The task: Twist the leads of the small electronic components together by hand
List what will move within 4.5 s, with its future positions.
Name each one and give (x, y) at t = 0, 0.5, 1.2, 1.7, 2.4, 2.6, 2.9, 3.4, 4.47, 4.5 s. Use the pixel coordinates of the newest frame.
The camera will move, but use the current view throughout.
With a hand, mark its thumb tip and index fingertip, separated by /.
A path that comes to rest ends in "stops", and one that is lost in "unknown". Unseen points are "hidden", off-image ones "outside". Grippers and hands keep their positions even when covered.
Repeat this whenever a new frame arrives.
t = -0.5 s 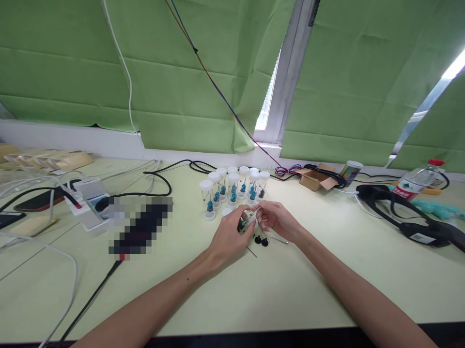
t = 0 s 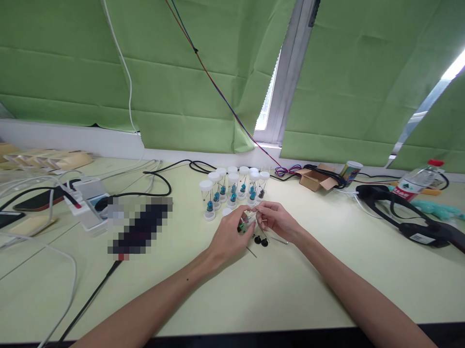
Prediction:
clear plastic vial: (246, 221) (247, 221) (247, 222) (247, 223) (247, 224) (247, 226) (247, 226) (246, 224) (237, 215) (237, 215)
left hand: (252, 224)/(254, 214) (253, 223)/(255, 214) (253, 223)/(256, 216) (253, 225)/(256, 216) (254, 226)/(257, 218) (254, 226)/(257, 218) (254, 227)/(257, 219) (253, 225)/(256, 218) (246, 216)/(244, 201) (246, 217)/(244, 201)
right hand: (259, 208)/(256, 213) (259, 208)/(257, 214) (259, 210)/(259, 216) (259, 212)/(261, 217) (258, 214)/(262, 217) (258, 214)/(263, 218) (258, 215)/(262, 218) (257, 211)/(260, 217) (250, 225)/(248, 219) (250, 225)/(248, 219)

